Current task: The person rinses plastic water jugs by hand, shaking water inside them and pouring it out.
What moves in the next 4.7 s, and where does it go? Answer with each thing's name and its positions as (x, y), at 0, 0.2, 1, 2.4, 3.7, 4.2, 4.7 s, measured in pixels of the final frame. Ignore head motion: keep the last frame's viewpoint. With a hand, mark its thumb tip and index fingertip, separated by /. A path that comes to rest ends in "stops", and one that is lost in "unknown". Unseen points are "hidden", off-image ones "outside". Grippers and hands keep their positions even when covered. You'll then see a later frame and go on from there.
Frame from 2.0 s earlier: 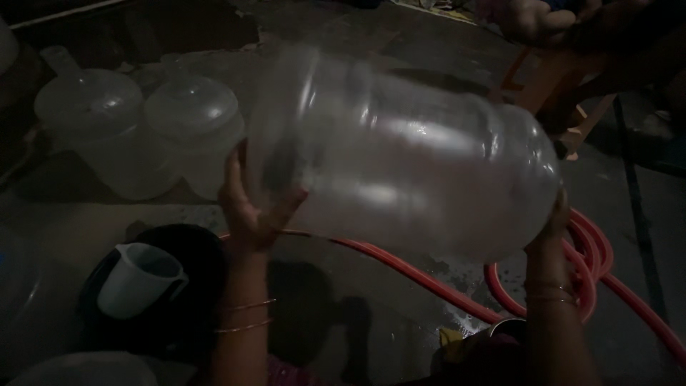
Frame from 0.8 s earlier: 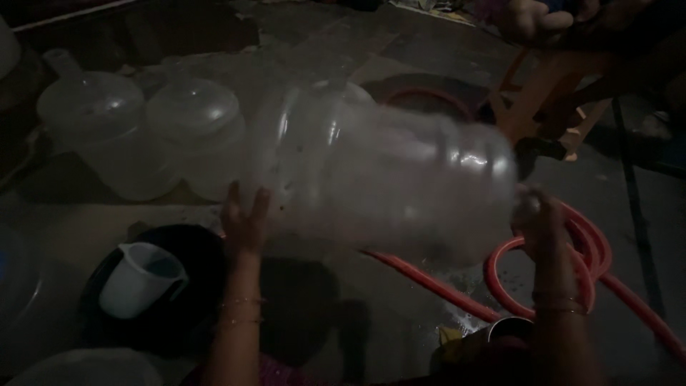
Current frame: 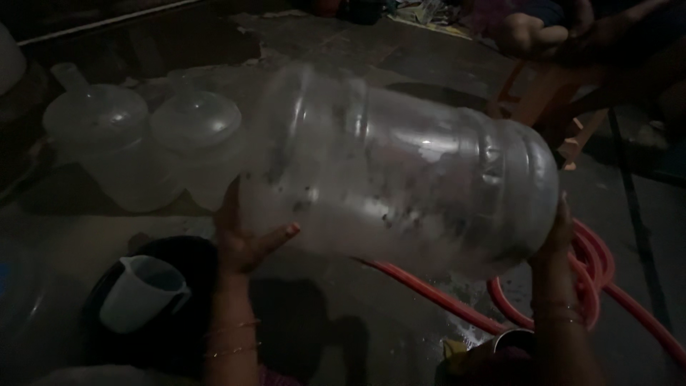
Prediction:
large clear plastic water jug: (399, 172) (381, 205) (386, 168) (383, 289) (401, 239) (437, 177) (397, 229)
left hand: (297, 228)/(260, 171) (292, 208)/(258, 189) (291, 214)/(241, 168) (308, 236)/(293, 249) (329, 206)/(313, 204) (320, 217)/(283, 172) (307, 203)/(294, 199)
right hand: (539, 194)/(523, 201) (530, 199)/(514, 207) (548, 187)/(514, 186) (527, 284)/(526, 270) (559, 260)/(545, 263) (602, 219)/(586, 210) (548, 237)/(537, 234)

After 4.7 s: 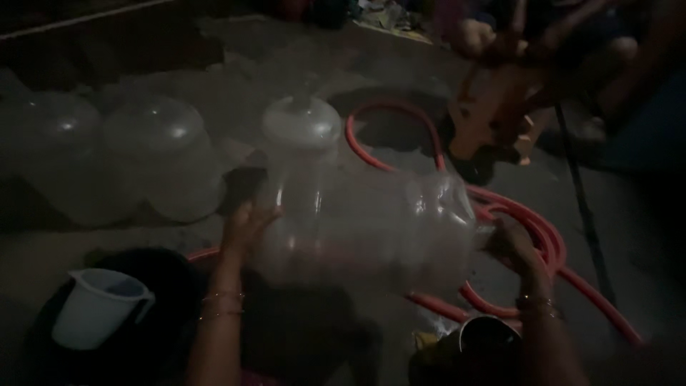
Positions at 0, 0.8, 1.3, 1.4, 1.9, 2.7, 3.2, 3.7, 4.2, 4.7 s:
large clear plastic water jug: (364, 228) (358, 267) (377, 152) (381, 156) (353, 278) (354, 213) (370, 160) (355, 205) (357, 173) (353, 187)
left hand: (273, 210)/(262, 207) (282, 221)/(266, 241) (249, 218)/(229, 175) (255, 222)/(236, 181) (277, 231)/(253, 243) (259, 215)/(241, 206) (218, 213)/(212, 188) (255, 210)/(230, 203) (220, 201)/(217, 190) (251, 208)/(218, 190)
right hand: (502, 225)/(493, 223) (471, 232)/(463, 233) (519, 182)/(507, 178) (519, 183)/(508, 178) (466, 229)/(459, 231) (501, 204)/(491, 204) (527, 179)/(515, 179) (499, 201)/(489, 203) (516, 195)/(504, 196) (509, 208)/(497, 208)

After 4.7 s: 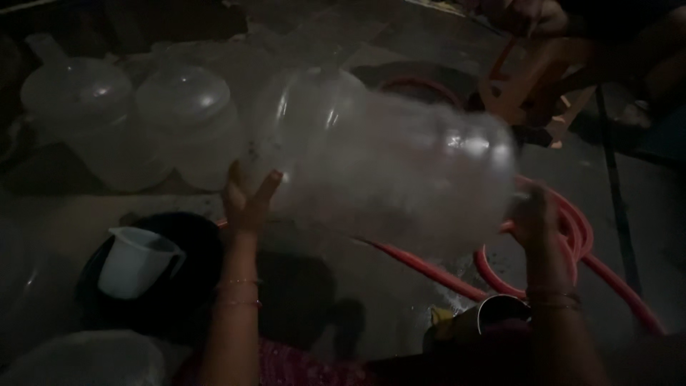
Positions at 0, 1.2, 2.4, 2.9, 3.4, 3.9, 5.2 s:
large clear plastic water jug: (381, 166) (496, 101) (591, 167) (592, 140) (552, 109) (540, 94) (587, 110)
left hand: (280, 181)/(247, 161) (479, 87)/outside (564, 274)/(565, 248) (564, 252)/(557, 232) (519, 221)/(516, 214) (515, 223)/(512, 214) (547, 239)/(543, 221)
right hand: (541, 197)/(528, 197) (404, 216)/(406, 202) (553, 289)/(545, 275) (559, 268)/(539, 253) (493, 230)/(488, 216) (471, 245)/(474, 230) (522, 260)/(510, 244)

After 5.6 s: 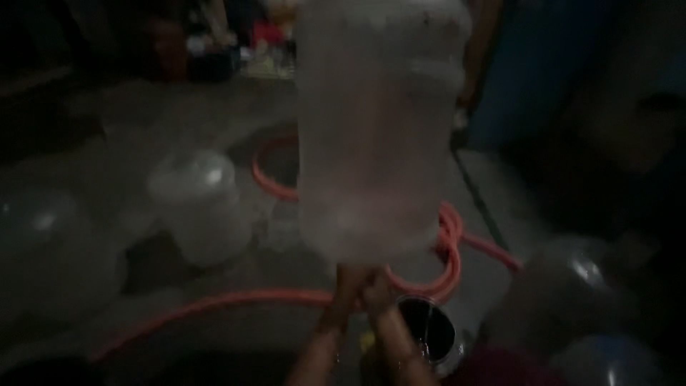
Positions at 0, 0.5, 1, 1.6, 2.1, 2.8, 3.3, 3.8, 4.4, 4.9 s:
large clear plastic water jug: (377, 129) (380, 151) (411, 141) (281, 194) (211, 320) (166, 318) (185, 307) (189, 303) (215, 317) (224, 327)
white plastic mug with spout: hidden outside outside outside outside outside outside outside (49, 319) (130, 270)
left hand: (382, 246)/(381, 236) (380, 251)/(378, 241) (384, 256)/(381, 245) (380, 251)/(376, 239) (264, 265)/(300, 250) (142, 271)/(195, 287) outside outside (49, 360)/outside (140, 297)/(99, 277)
right hand: (373, 263)/(361, 256) (376, 258)/(364, 252) (389, 274)/(376, 272) (447, 280)/(432, 276) (280, 286)/(287, 240) (140, 286)/(145, 259) (169, 271)/(173, 247) (168, 272)/(179, 239) (178, 278)/(202, 239) (181, 281)/(204, 245)

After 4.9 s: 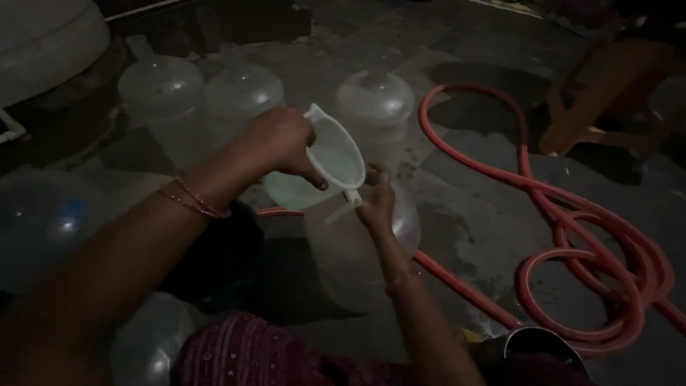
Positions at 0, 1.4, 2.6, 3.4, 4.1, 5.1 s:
large clear plastic water jug: (360, 244) (362, 246) (355, 230) (409, 181) (396, 142) (417, 144)
white plastic mug with spout: (317, 163) (323, 164) (221, 242) (216, 247) stops
left hand: (317, 190)/(294, 158) (323, 187)/(315, 150) (265, 220)/(249, 214) (340, 238)/(347, 238) (318, 214)/(324, 212) (293, 141)/(289, 114)
right hand: (342, 187)/(371, 163) (339, 193)/(370, 167) (363, 169)/(376, 162) (413, 26)/outside (629, 89)/(633, 33) (563, 194)/(545, 192)

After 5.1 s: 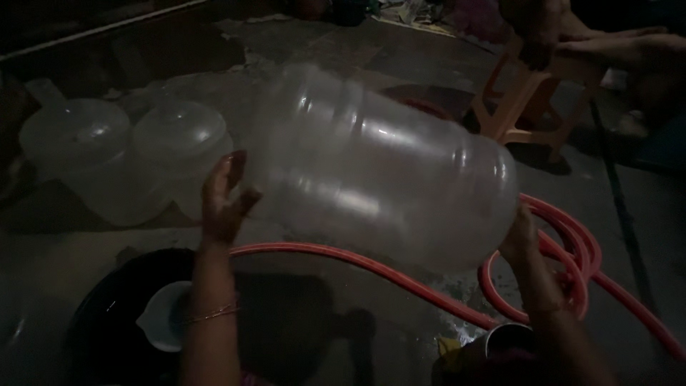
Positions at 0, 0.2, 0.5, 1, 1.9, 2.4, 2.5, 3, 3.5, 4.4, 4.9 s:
large clear plastic water jug: (381, 169) (371, 212) (354, 269) (367, 213) (382, 184) (355, 259) (362, 195) (361, 261) (350, 183) (405, 164) (437, 167)
left hand: (258, 186)/(248, 158) (294, 195)/(267, 174) (288, 221)/(261, 239) (285, 214)/(252, 196) (295, 242)/(252, 183) (277, 225)/(256, 227) (220, 199)/(225, 195) (291, 238)/(261, 242) (314, 165)/(255, 129) (447, 168)/(400, 67) (498, 195)/(458, 67)
right hand: (514, 196)/(497, 196) (501, 217)/(485, 219) (468, 255)/(461, 260) (496, 219)/(484, 225) (519, 207)/(501, 209) (480, 246)/(470, 253) (504, 218)/(487, 220) (475, 240)/(469, 249) (438, 249)/(429, 256) (384, 256)/(372, 258) (383, 262)/(369, 263)

